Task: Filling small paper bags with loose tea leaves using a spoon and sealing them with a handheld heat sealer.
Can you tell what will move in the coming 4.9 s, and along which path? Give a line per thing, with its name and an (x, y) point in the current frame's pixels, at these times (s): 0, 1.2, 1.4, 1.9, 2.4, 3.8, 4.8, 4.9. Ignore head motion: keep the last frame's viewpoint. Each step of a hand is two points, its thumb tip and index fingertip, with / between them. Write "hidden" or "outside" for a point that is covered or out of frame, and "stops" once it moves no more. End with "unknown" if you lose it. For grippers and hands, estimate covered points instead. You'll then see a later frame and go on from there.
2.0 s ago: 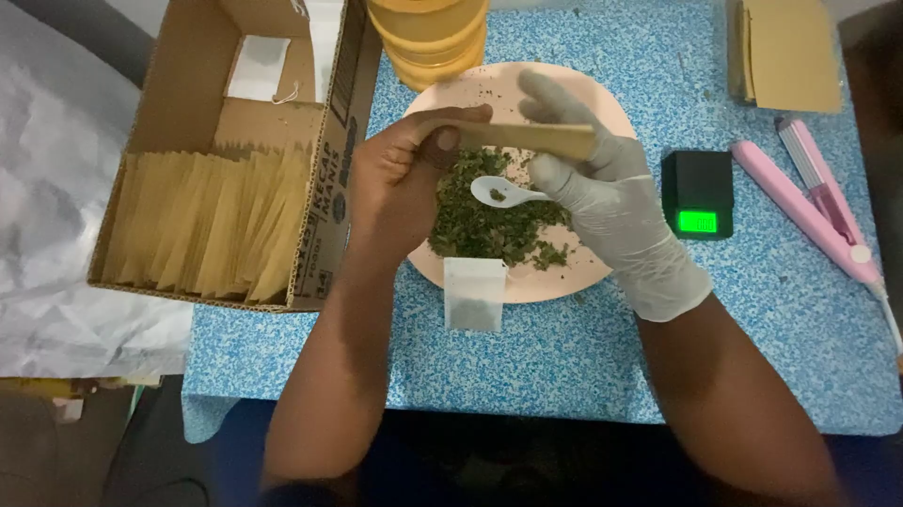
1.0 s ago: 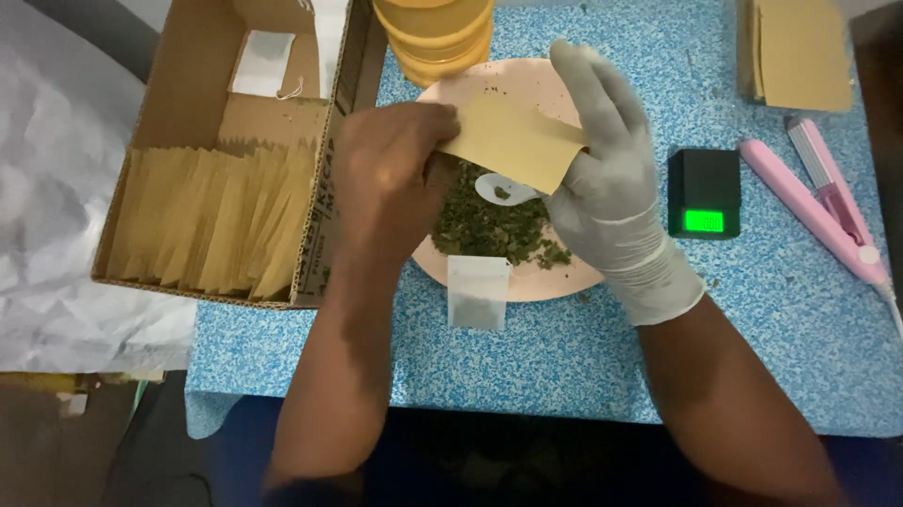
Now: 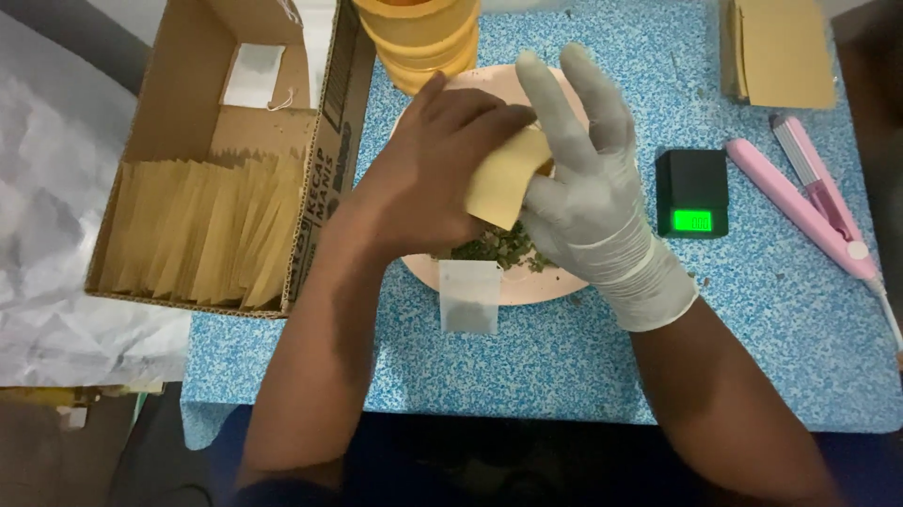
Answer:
brown kraft paper pouch: (497, 173) (498, 192) (498, 191) (492, 188) (488, 195) (452, 164) stops
left hand: (503, 211)/(536, 122) (482, 227)/(519, 153) (482, 227)/(524, 144) (452, 215)/(495, 142) (469, 223)/(508, 159) (469, 181)/(467, 114) (464, 189)/(469, 123) (465, 188)/(467, 123)
right hand: (518, 152)/(537, 175) (552, 194)/(555, 227) (560, 201)/(565, 232) (565, 199)/(557, 226) (553, 197)/(548, 225) (514, 269)/(497, 244) (503, 272)/(482, 240) (507, 271)/(480, 240)

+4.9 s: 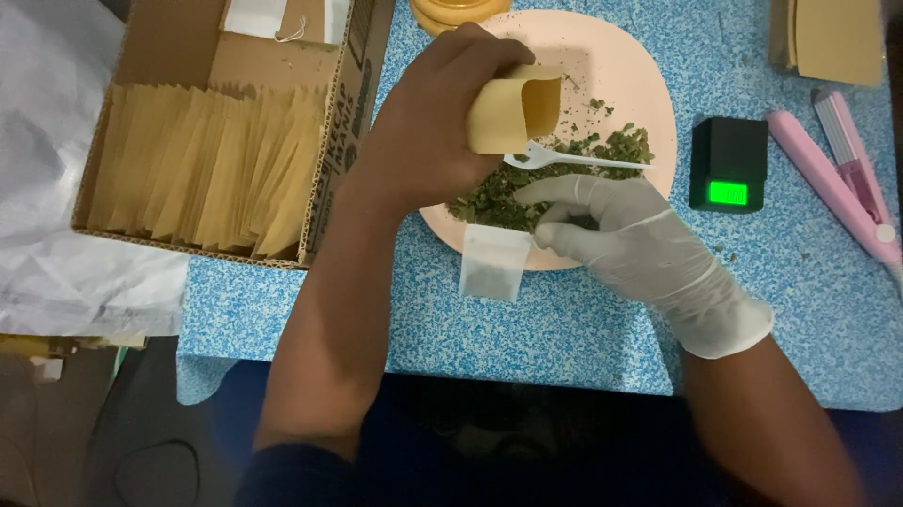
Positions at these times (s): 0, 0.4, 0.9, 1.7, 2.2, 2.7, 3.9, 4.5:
right hand: (546, 231)/(517, 197) (544, 241)/(513, 203) (526, 257)/(503, 240) (542, 219)/(518, 200) (545, 216)/(509, 194) (532, 212)/(510, 192) (519, 246)/(498, 220) (505, 247)/(484, 220)

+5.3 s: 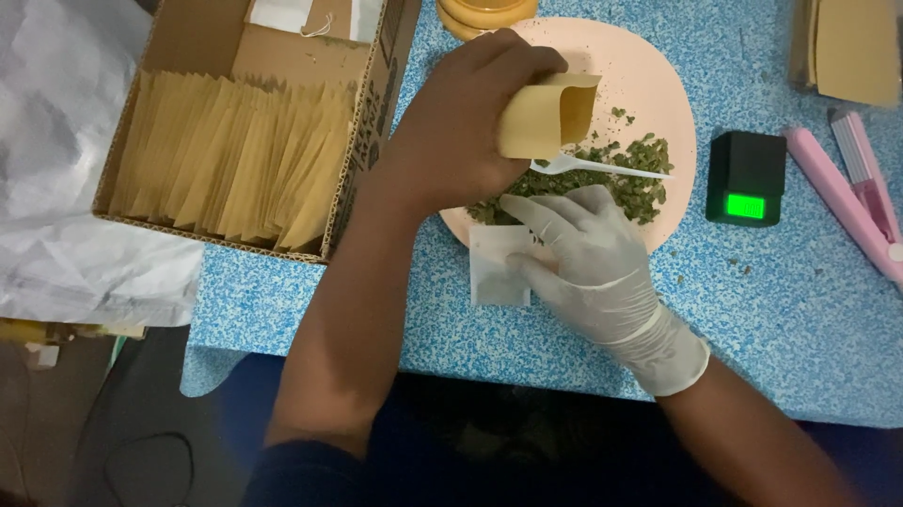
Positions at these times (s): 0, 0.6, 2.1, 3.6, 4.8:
brown kraft paper pouch: (533, 118) (534, 120) (569, 118) (585, 125) (583, 149)
filled white tea bag with string: (499, 265) (499, 275) (704, 131) (664, 134) (669, 169)
left hand: (533, 146)/(557, 69) (532, 146)/(556, 74) (548, 154)/(582, 60) (554, 173)/(593, 68) (547, 188)/(607, 88)
right hand: (524, 247)/(507, 202) (524, 250)/(510, 209) (748, 125)/(759, 110) (670, 149)/(681, 139) (705, 166)/(678, 126)

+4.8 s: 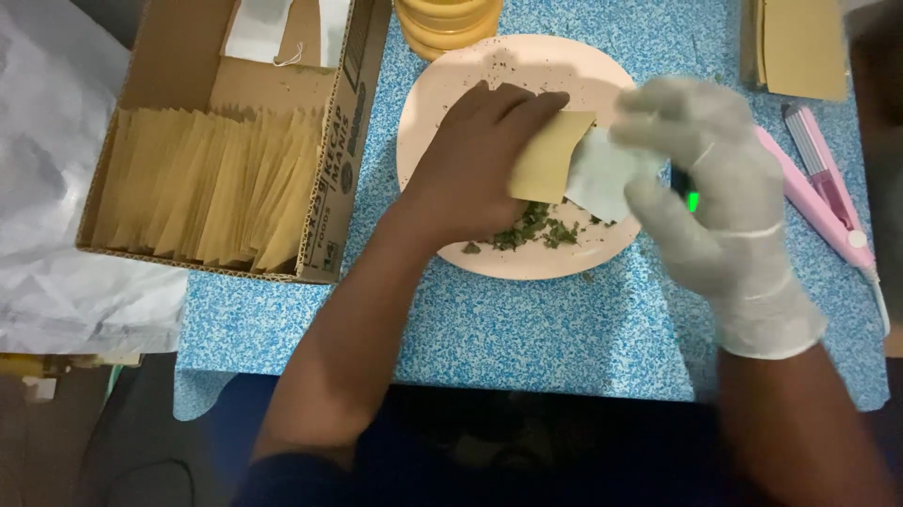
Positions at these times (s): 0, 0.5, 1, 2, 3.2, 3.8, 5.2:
brown kraft paper pouch: (542, 158) (536, 179) (530, 194) (571, 164) (532, 156) (529, 153) (531, 147)
filled white tea bag with string: (607, 175) (589, 219) (587, 239) (625, 233) (561, 253) (551, 238) hidden
left hand: (511, 197)/(558, 100) (530, 217)/(573, 129) (526, 227)/(584, 159) (465, 155)/(541, 108) (522, 110)/(526, 54) (515, 111)/(522, 60) (514, 111)/(526, 51)
right hand: (635, 171)/(614, 135) (577, 227)/(575, 185) (577, 227)/(566, 213) (621, 196)/(631, 111) (558, 211)/(559, 220) (550, 212)/(541, 195) (581, 190)/(534, 178)

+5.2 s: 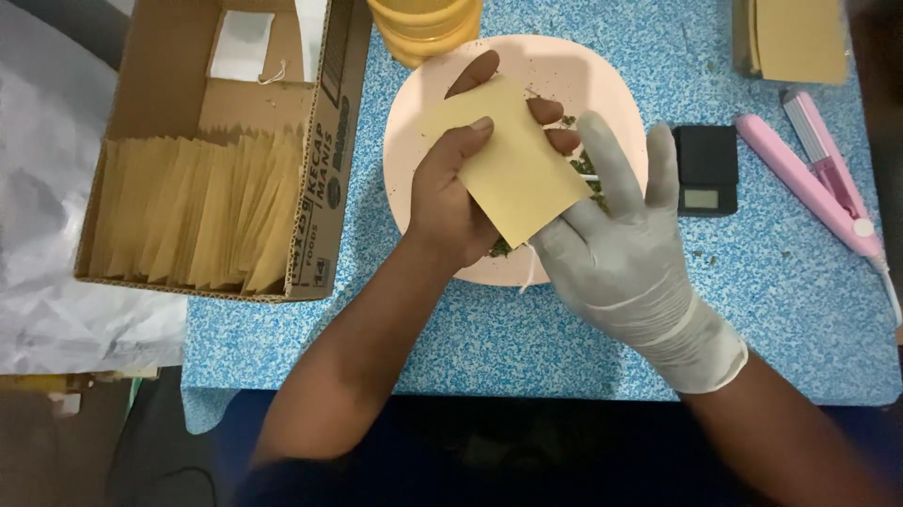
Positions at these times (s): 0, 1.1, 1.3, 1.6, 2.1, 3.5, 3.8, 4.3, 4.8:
left hand: (487, 125)/(496, 63) (481, 118)/(485, 49) (477, 113)/(470, 35) (460, 105)/(479, 46) (463, 106)/(493, 61) (459, 108)/(487, 65) (460, 107)/(487, 69) (466, 111)/(495, 74) (462, 107)/(487, 75)
right hand: (562, 200)/(515, 190) (532, 202)/(505, 182) (546, 204)/(496, 186) (536, 201)/(498, 186) (529, 194)/(495, 171) (558, 197)/(538, 209) (548, 197)/(544, 220) (550, 194)/(525, 191) (547, 203)/(528, 197)

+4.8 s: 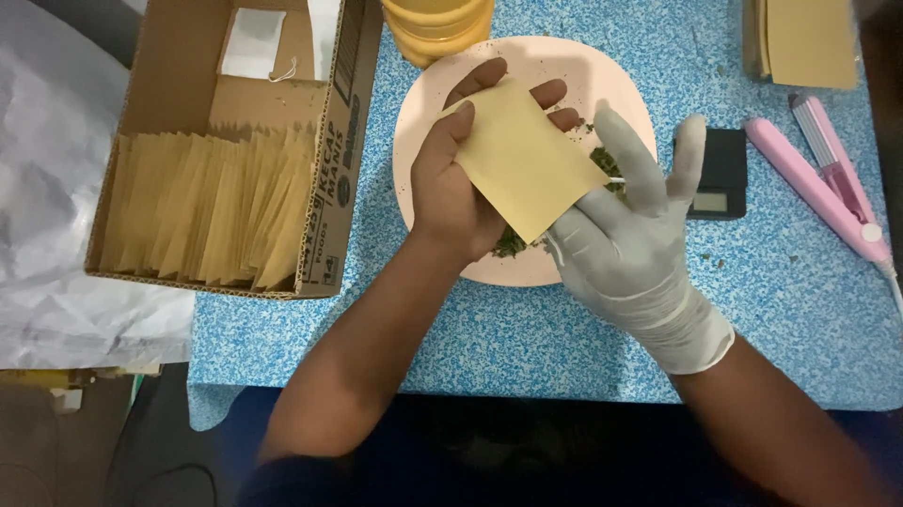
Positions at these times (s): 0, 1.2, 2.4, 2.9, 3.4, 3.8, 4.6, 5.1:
brown kraft paper pouch: (521, 159) (521, 155) (523, 155) (523, 153) (524, 152) (513, 141) (519, 148) (527, 152)
left hand: (475, 107)/(500, 76) (473, 107)/(498, 65) (475, 107)/(500, 70) (475, 106)/(499, 72) (469, 109)/(496, 69) (457, 102)/(481, 61) (466, 106)/(486, 70) (475, 109)/(497, 73)
right hand: (558, 203)/(538, 197) (589, 197)/(556, 215) (584, 193)/(559, 217) (587, 197)/(571, 211) (594, 200)/(565, 213) (579, 225)/(591, 186) (601, 159)/(618, 124) (597, 182)/(619, 81)

